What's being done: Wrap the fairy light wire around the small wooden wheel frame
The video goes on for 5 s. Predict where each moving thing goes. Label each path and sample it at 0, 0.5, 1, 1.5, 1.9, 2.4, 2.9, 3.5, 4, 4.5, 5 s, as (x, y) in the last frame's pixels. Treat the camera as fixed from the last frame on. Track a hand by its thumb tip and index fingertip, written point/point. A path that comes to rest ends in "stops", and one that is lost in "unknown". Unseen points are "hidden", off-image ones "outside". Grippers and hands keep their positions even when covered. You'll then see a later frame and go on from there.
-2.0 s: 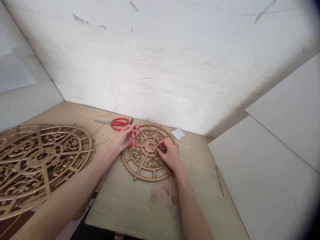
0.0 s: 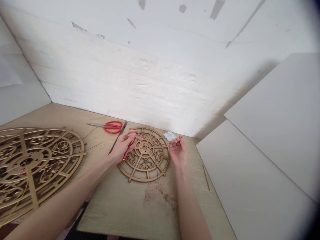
red cylindrical lighter: (128, 151) (133, 149) (138, 153) (139, 148) (139, 148) (139, 149) (137, 148) (127, 143) (125, 142) stops
thin fairy light wire: (175, 140) (178, 140) (154, 142) (148, 144) (148, 145) (148, 145) (148, 145) (155, 149) (152, 154) (162, 140) (167, 139)
left hand: (137, 133)/(139, 132) (140, 137)/(140, 131) (147, 146)/(148, 142) (148, 147)/(149, 139) (148, 147)/(149, 141) (148, 147)/(150, 144) (148, 147)/(148, 145) (127, 132)/(128, 131) (124, 132)/(125, 131) stops
right hand: (180, 136)/(180, 137) (184, 137)/(183, 138) (154, 142)/(154, 141) (149, 145)/(148, 146) (149, 145)/(147, 145) (149, 145)/(148, 147) (149, 146)/(148, 146) (159, 151)/(154, 151) (153, 154)/(150, 155) (163, 141)/(162, 140) (168, 138)/(166, 138)

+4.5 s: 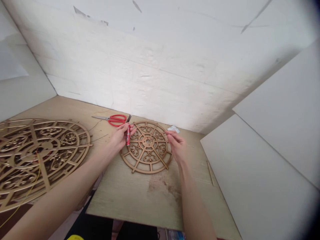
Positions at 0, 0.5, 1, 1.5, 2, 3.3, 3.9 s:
red cylindrical lighter: (129, 135) (128, 136) (132, 136) (133, 137) (133, 138) (134, 140) (132, 138)
thin fairy light wire: (166, 133) (171, 132) (146, 146) (137, 150) (138, 148) (137, 149) (143, 143)
right hand: (167, 135)/(166, 133) (172, 132)/(170, 132) (146, 145)/(145, 147) (135, 149)/(135, 152) (136, 148)/(136, 149) (135, 150)/(132, 147) (143, 142)/(143, 145)

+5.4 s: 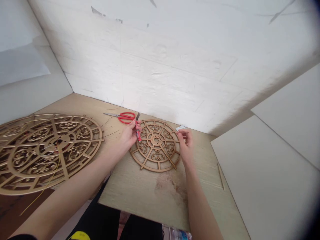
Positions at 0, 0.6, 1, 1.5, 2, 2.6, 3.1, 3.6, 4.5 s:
red cylindrical lighter: (138, 131) (138, 131) (138, 131) (139, 132) (139, 132) (142, 135) (142, 137) stops
thin fairy light wire: (178, 133) (160, 145) (163, 139) (179, 132) (187, 131) (142, 148) stops
left hand: (136, 121)/(137, 120) (136, 121)/(137, 120) (137, 122)/(137, 120) (137, 122)/(137, 121) (136, 122)/(137, 121) (140, 125)/(142, 122) (140, 126)/(142, 123) (141, 127)/(141, 126) (144, 129)/(145, 127)
right hand: (179, 133)/(177, 133) (163, 146)/(158, 147) (164, 140)/(161, 139) (179, 133)/(179, 130) (187, 131)/(186, 130) (142, 150)/(141, 144) (144, 147)/(144, 143) (142, 147)/(139, 143) (143, 149)/(140, 147)

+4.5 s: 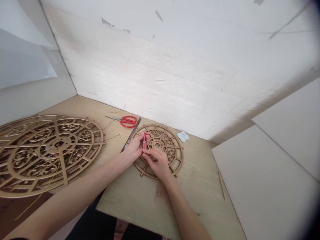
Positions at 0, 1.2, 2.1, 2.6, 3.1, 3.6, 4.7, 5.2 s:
thin fairy light wire: (143, 153) (146, 150) (144, 152) (143, 151) (146, 148) (160, 141) stops
left hand: (145, 134)/(146, 132) (139, 129)/(140, 128) (140, 130)/(140, 128) (142, 132)/(142, 130) (144, 127)/(142, 128) (157, 141)/(156, 136) (159, 144)/(159, 143) (158, 143)/(159, 145)
right hand: (144, 155)/(140, 152) (146, 150)/(144, 150) (144, 151)/(143, 153) (145, 154)/(139, 149) (147, 152)/(144, 146) (163, 143)/(163, 137) (163, 144)/(159, 143) (163, 144)/(159, 144)

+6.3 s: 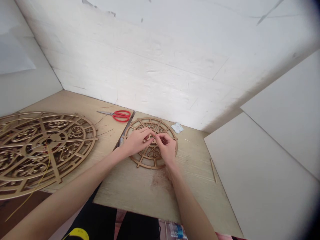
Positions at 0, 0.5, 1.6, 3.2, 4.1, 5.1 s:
red cylindrical lighter: (146, 139) (145, 138) (145, 136) (133, 124) hidden (141, 145)
thin fairy light wire: (155, 135) (155, 136) (154, 135) (163, 140) (160, 135) (162, 134)
left hand: (153, 138)/(154, 137) (153, 136)/(153, 138) (152, 135)/(152, 136) (141, 120)/(143, 119) (139, 122)/(142, 120) (157, 137)/(155, 133)
right hand: (156, 136)/(155, 138) (156, 136)/(154, 138) (157, 136)/(154, 138) (165, 140)/(161, 142) (165, 136)/(162, 133) (163, 134)/(162, 134)

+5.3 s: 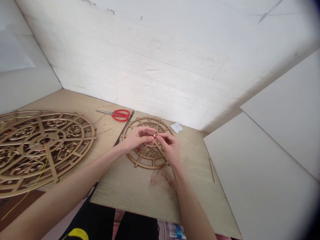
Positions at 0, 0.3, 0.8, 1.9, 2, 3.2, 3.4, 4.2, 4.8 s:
red cylindrical lighter: (141, 145) (142, 145) (146, 140) (143, 133) (143, 133) (133, 148) (134, 147) (142, 131) (141, 128)
left hand: (156, 138)/(157, 133) (156, 139)/(159, 131) (157, 139)/(159, 135) (153, 131)/(153, 131) (154, 131)/(153, 134) (156, 134)/(150, 138) (155, 134)/(150, 138) (152, 136)/(151, 138) (150, 135)/(156, 130)

